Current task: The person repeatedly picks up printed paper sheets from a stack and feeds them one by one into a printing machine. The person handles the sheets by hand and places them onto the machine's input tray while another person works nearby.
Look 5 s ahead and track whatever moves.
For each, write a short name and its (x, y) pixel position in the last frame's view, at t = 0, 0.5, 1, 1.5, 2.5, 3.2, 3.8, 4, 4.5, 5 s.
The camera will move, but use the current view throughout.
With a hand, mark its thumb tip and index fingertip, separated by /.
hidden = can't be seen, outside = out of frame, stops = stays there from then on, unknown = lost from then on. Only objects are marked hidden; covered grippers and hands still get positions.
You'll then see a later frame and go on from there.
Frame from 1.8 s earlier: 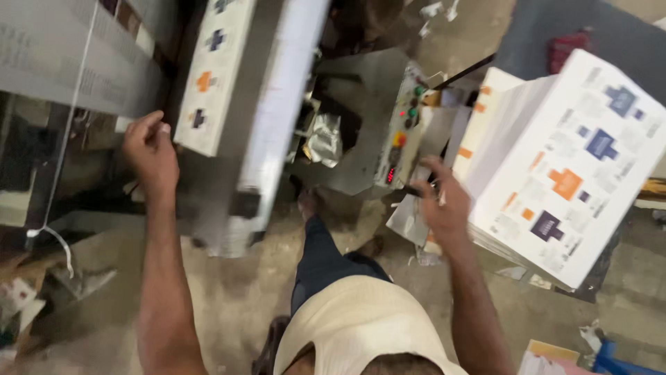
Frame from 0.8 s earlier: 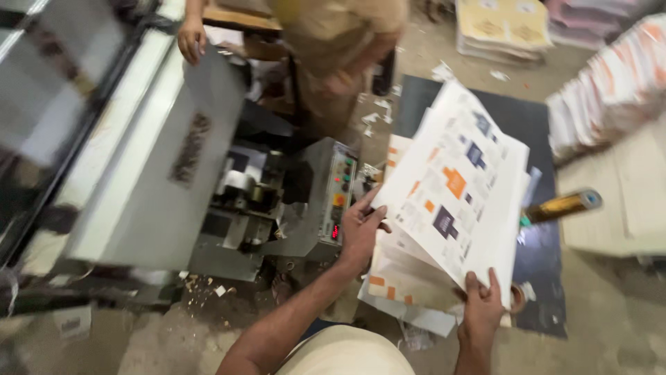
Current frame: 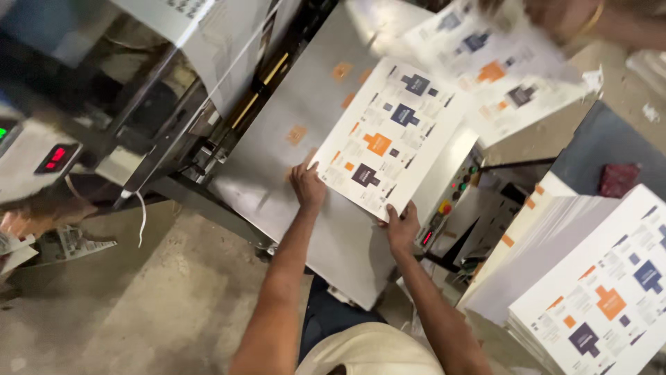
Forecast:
printed paper sheet: (390, 135) (373, 128) hidden hidden (276, 87) hidden hidden hidden hidden hidden
printed paper sheet: (619, 292) (619, 292) (619, 292) (627, 302) (403, 136) (352, 119) hidden hidden hidden (332, 141)
printed paper sheet: hidden hidden hidden hidden (599, 291) (599, 291) (599, 291) (605, 279) (619, 294) (474, 155)
left hand: (318, 175)/(319, 163) (290, 164)/(292, 155) (381, 202)/(388, 193) (550, 337)/(548, 307) (321, 180)/(320, 169) (274, 158)/(273, 154) (449, 241)/(454, 232) (519, 292)/(505, 264) (560, 317)/(561, 295) (368, 201)/(366, 182)
right hand: (390, 204)/(403, 197) (376, 196)/(383, 197) (564, 327)/(599, 322) outside (405, 213)/(419, 201) (359, 177)/(371, 179) (589, 338)/(628, 342) (573, 356)/(603, 360) outside (478, 258)/(501, 241)

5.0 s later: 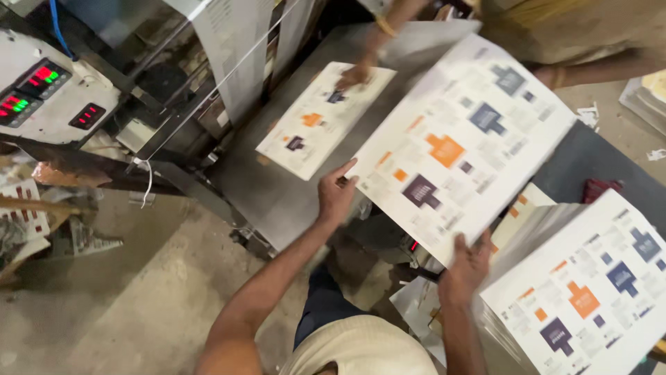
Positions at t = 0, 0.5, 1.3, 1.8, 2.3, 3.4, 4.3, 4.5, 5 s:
printed paper sheet: (463, 144) (372, 124) hidden hidden hidden (524, 40) hidden hidden hidden
printed paper sheet: (593, 292) (593, 292) (593, 292) (594, 276) (565, 221) (363, 115) hidden hidden hidden
printed paper sheet: hidden hidden hidden hidden (581, 301) (581, 301) (575, 289) (584, 282) (527, 190)
left hand: (356, 179)/(355, 160) (306, 153)/(307, 144) (397, 176)/(401, 169) (514, 291)/(516, 266) (487, 240)/(492, 213) (290, 144)/(286, 138) (505, 310)/(497, 280) (517, 301)/(516, 281) (425, 208)/(429, 188)
right hand: (460, 236)/(484, 222) (378, 179)/(390, 173) (562, 304)/(604, 310) (554, 349)/(586, 359) (545, 321)/(553, 309) (366, 158)/(372, 162) (534, 352)/(563, 363) (565, 364)/(588, 371) (508, 295)/(517, 280)

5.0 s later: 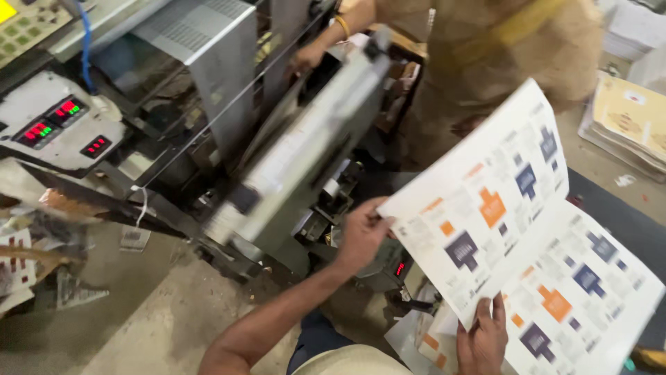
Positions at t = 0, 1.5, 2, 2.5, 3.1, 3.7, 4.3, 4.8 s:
printed paper sheet: (489, 203) hidden hidden hidden (433, 127) hidden hidden hidden
printed paper sheet: (572, 297) (572, 297) (556, 291) (534, 243) (366, 149) (338, 143) hidden hidden
printed paper sheet: hidden hidden hidden (566, 305) (566, 305) (566, 305) (527, 270) (525, 263)
left hand: (392, 217)/(393, 200) (331, 168)/(333, 160) (485, 311)/(478, 283) (450, 235)/(454, 214) (298, 173)/(299, 164) (269, 170)/(268, 165) (413, 231)/(414, 221) (479, 274)/(479, 263)
right hand: (484, 302)/(491, 289) (494, 282)/(519, 276) (523, 366)/(546, 374) (502, 325)/(504, 318) (365, 189)/(382, 182) (347, 171)/(356, 168) (522, 333)/(555, 340) (522, 350)/(552, 358)

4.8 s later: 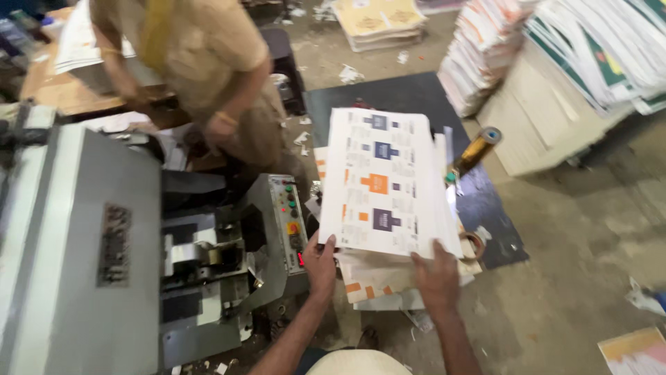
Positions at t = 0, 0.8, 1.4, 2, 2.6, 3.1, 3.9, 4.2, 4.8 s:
printed paper sheet: (383, 179) (207, 189) (207, 217) hidden hidden hidden (95, 255) stops
printed paper sheet: hidden (372, 181) (372, 181) (372, 181) (369, 161) (241, 168) (216, 208) (236, 172) (385, 159)
left hand: (334, 235)/(331, 224) (155, 278)/(146, 270) (157, 290)/(155, 285) (191, 245)/(190, 238) (318, 211)/(313, 202) (173, 264)/(158, 250) outside outside (347, 239)/(322, 195)
right hand: (413, 257)/(436, 242) (217, 248)/(227, 228) (209, 252)/(217, 245) (391, 219)/(407, 202) (405, 231)/(428, 214) (298, 244)/(306, 223) (246, 239)/(252, 222) (291, 210)/(293, 191) (424, 219)/(437, 203)

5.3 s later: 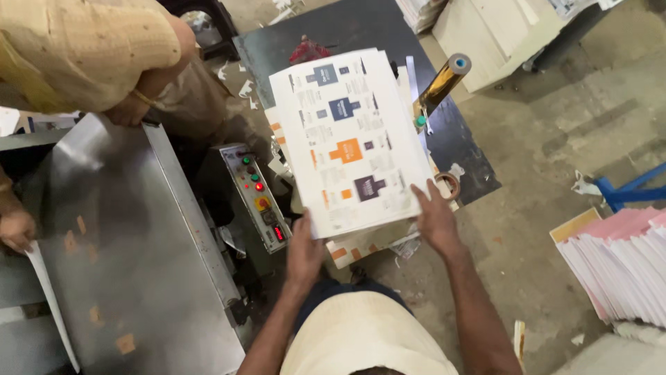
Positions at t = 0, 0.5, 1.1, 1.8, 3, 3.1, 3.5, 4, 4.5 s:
printed paper sheet: (352, 141) (339, 139) (338, 135) hidden hidden hidden hidden hidden hidden
stack of printed sheets: (354, 146) (341, 143) (340, 139) (354, 149) (347, 147) (347, 151) (351, 150) (358, 161) (357, 156)
left hand: (322, 234)/(308, 206) (311, 233)/(299, 202) (312, 208)/(306, 207) (388, 235)/(370, 188) (260, 183)/(245, 170) (265, 186)/(248, 173) (270, 195)/(235, 161) (282, 199)/(270, 189) (321, 177)/(297, 167)
right hand: (415, 218)/(414, 185) (404, 198)/(419, 169) (397, 173)/(414, 153) (413, 174)/(401, 173) (443, 103)/(451, 85) (442, 110)/(445, 85) (439, 116)/(453, 77) (433, 139)/(446, 107) (412, 144)/(430, 117)

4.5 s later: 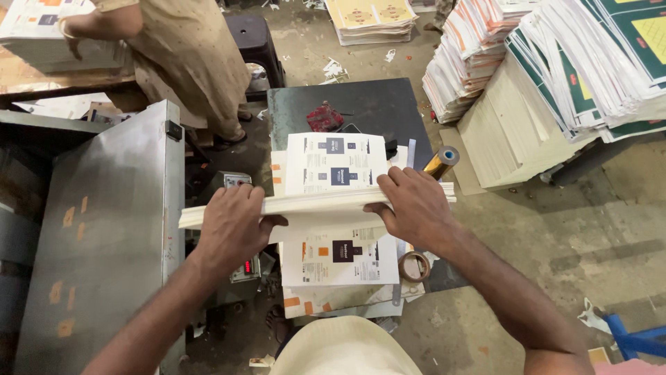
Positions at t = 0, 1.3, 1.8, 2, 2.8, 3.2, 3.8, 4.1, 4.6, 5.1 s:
stack of printed sheets: (321, 211) (317, 203) (334, 207) (332, 197) (328, 265) (332, 245) (331, 199) (330, 195) (335, 215) (327, 206)
left hand: (277, 223)/(256, 209) (304, 258)/(270, 245) (320, 252)/(295, 244) (317, 250)/(290, 240) (291, 328)/(289, 321) (283, 232)/(268, 207) (257, 219)/(253, 227) (290, 236)/(284, 249) (308, 288)/(273, 260) (283, 283)/(283, 270)
right hand: (366, 214)/(387, 194) (357, 246)/(384, 225) (369, 251)/(383, 231) (364, 241)/(382, 224) (362, 303)/(352, 295) (350, 285)/(349, 280) (376, 213)/(380, 206) (374, 173)/(372, 178) (386, 209)/(401, 200) (377, 250)/(388, 253)

